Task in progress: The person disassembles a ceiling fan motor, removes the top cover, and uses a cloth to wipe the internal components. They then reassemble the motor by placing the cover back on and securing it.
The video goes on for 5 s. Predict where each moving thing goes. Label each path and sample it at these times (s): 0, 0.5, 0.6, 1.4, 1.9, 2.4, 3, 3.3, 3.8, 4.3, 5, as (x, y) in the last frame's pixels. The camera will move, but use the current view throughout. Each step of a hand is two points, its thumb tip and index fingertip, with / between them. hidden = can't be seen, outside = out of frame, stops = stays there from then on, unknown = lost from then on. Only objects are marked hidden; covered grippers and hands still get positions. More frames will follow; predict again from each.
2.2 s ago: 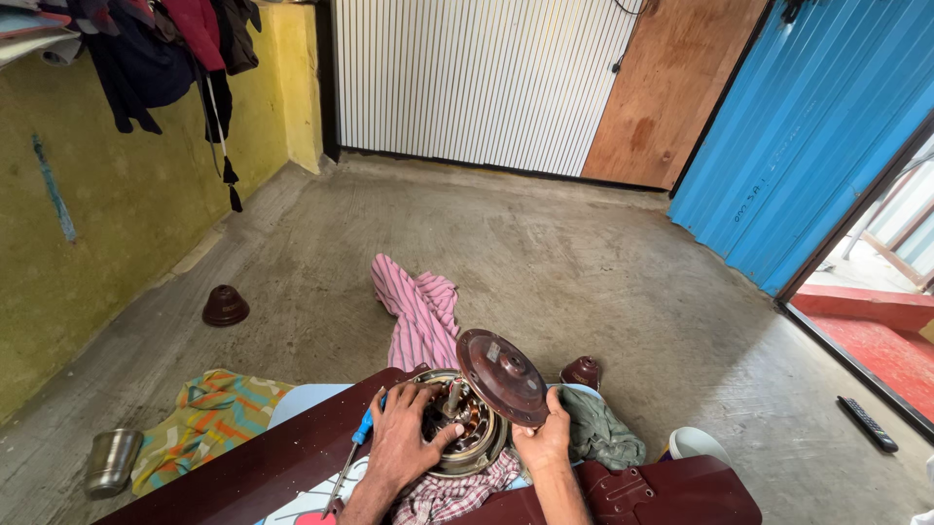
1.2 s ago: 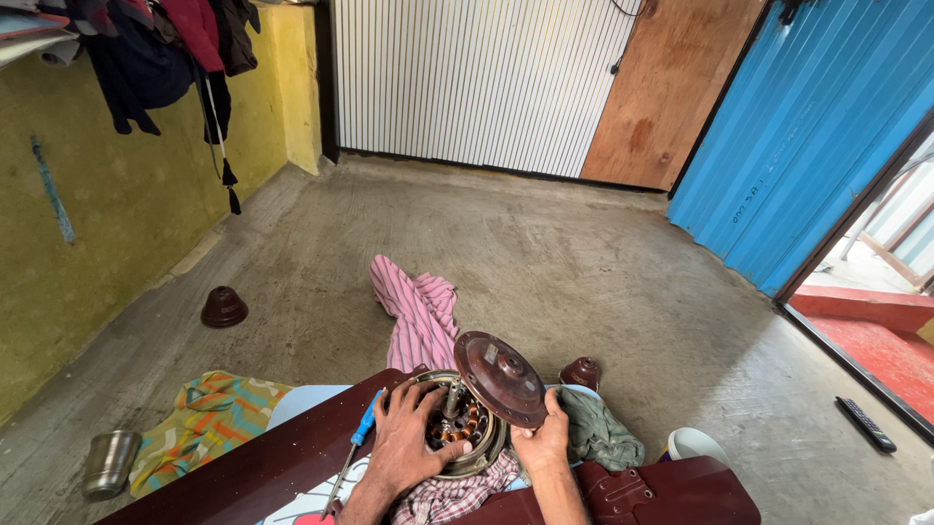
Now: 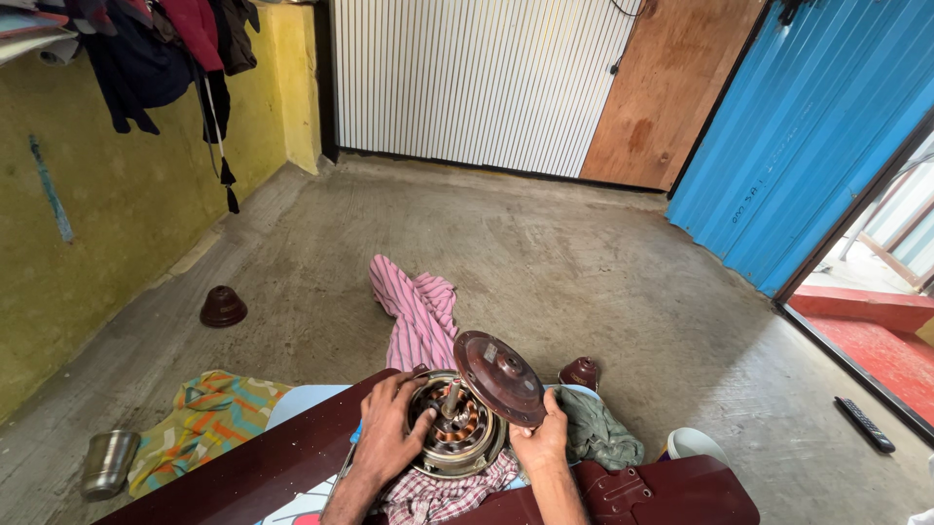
round maroon motor cover: (501, 378) (506, 377) (513, 377) (569, 434) (557, 429) (566, 432) stops
left hand: (429, 415)/(419, 382) (459, 441)/(439, 401) (462, 444)/(440, 400) (459, 453)/(440, 400) (465, 463)/(437, 397) (468, 464)/(431, 386) (466, 466)/(430, 386) (471, 469)/(432, 384) (469, 475)/(428, 381) (468, 477)/(426, 382) (461, 464)/(423, 379)
right hand: (552, 389)/(534, 393) (565, 382)/(542, 379) (575, 379)/(551, 372) (617, 393)/(602, 413) (593, 399)/(609, 407) (468, 403)/(465, 392) (456, 425)/(461, 405) (445, 427)/(462, 415) (440, 422)/(461, 411) (444, 423)/(465, 421) (447, 409)/(451, 399)

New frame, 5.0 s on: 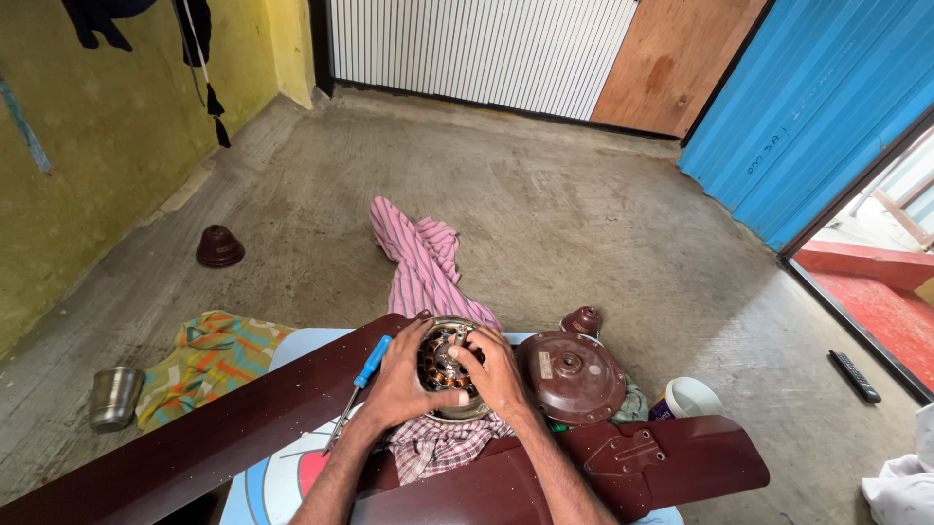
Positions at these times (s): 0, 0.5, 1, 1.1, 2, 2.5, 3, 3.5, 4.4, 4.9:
ceiling fan motor with copper coils: (451, 367) (458, 356) (447, 347) (449, 349) (454, 338) (480, 349) (468, 344) stops
left hand: (466, 403)/(427, 321) (372, 324)/(408, 324) (359, 329)/(428, 314) (366, 327)/(422, 311) (380, 314)/(419, 299) (406, 325)/(440, 309) (393, 324)/(433, 307) stops
right hand: (452, 350)/(456, 341) (470, 329)/(470, 325) (450, 310)/(468, 313) (450, 316)/(477, 314) (489, 299)/(483, 288) (467, 253)/(528, 265) (505, 306)/(495, 294) (503, 305)/(493, 298) (506, 309)/(500, 301) (504, 310)/(502, 300)

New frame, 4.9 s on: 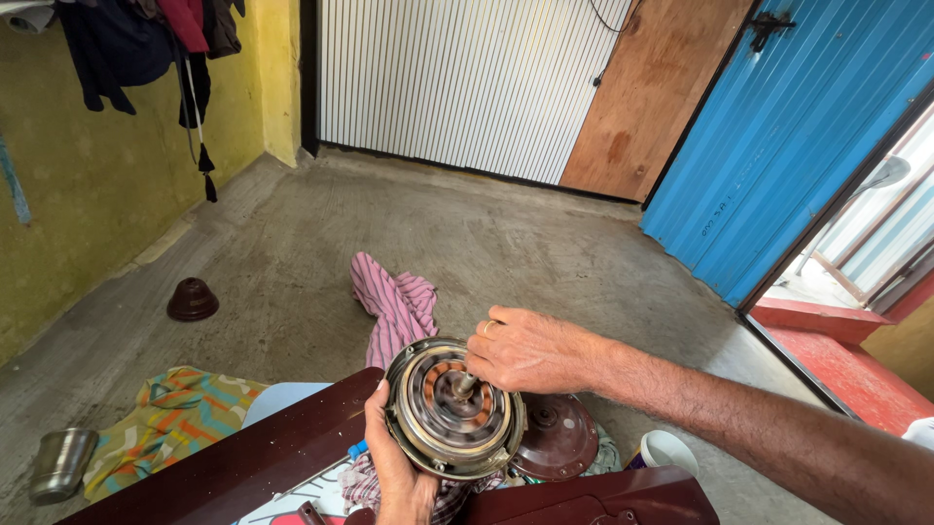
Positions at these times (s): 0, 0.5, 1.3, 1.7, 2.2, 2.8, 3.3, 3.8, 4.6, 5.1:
left hand: (381, 384)/(418, 366) (378, 386)/(416, 368) (379, 386)/(414, 369) (385, 386)/(420, 371) (384, 384)/(420, 371) (385, 386)/(418, 368) (377, 390)/(415, 368) (370, 391)/(406, 371) stops
right hand: (489, 369)/(487, 360) (490, 371)/(479, 359) (488, 381)/(491, 362) (501, 385)/(491, 372) (497, 378)/(495, 370) (474, 373)/(502, 375) (449, 374)/(479, 338) (486, 363)/(475, 350) (492, 357)/(489, 340) (490, 352)/(494, 342)

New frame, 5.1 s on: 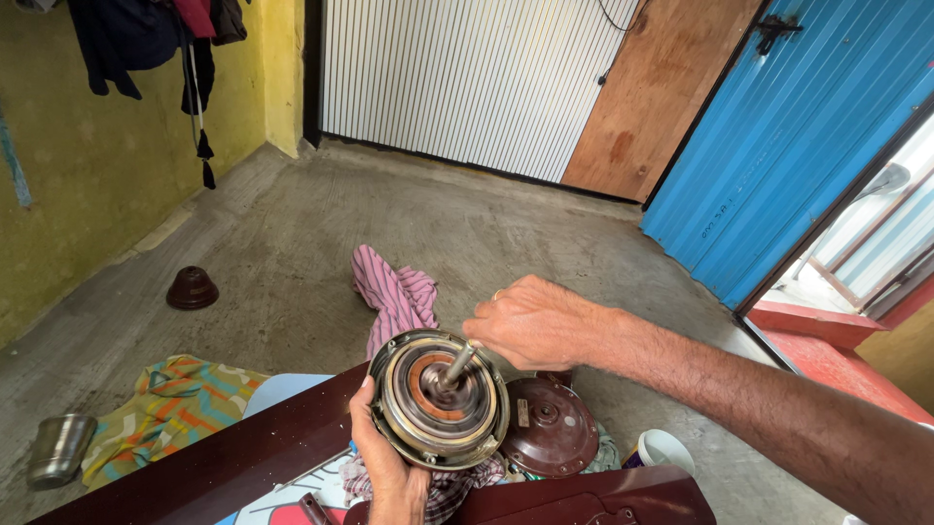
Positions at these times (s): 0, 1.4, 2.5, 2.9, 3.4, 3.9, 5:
left hand: (365, 380)/(400, 362) (367, 382)/(401, 364) (368, 385)/(403, 367) (368, 386)/(404, 367) (368, 385)/(404, 366) (384, 383)/(419, 367) (373, 383)/(408, 365)
right hand: (488, 345)/(492, 335) (471, 334)/(487, 329) (460, 360)/(464, 343) (462, 370)/(462, 351) (468, 365)/(460, 352) (461, 386)/(492, 390) (428, 340)/(471, 319)

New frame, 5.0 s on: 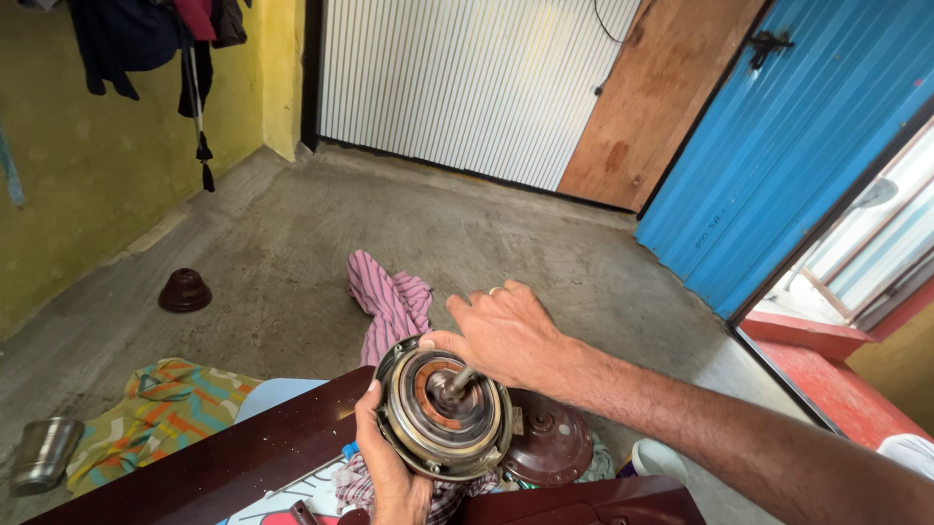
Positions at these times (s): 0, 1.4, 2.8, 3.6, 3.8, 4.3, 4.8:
left hand: (374, 388)/(409, 371) (366, 390)/(399, 372) (363, 392)/(401, 374) (352, 394)/(388, 373) stops
right hand: (430, 346)/(472, 325) (470, 376)/(452, 369) (442, 383)/(451, 349) (458, 361)/(463, 317) (458, 363)/(463, 322) (457, 367)/(461, 326) (462, 387)/(455, 342)

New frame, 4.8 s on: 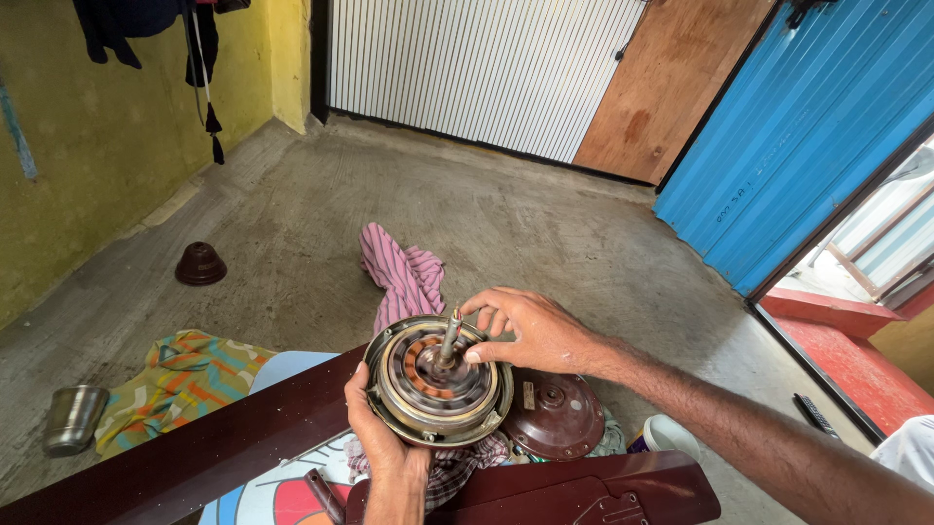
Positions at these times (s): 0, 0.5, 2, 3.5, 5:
ceiling fan motor with copper coils: (438, 381) (438, 381) (432, 390) (480, 352) (441, 362)
left hand: (360, 369)/(395, 348) (363, 367)/(400, 346) (429, 360)/(412, 339) (681, 261)/(678, 204) (441, 360)/(432, 329)
right hand: (472, 363)/(465, 317) (432, 345)/(449, 352) (484, 401)/(488, 387) (481, 376)/(480, 349) (460, 373)/(471, 385)

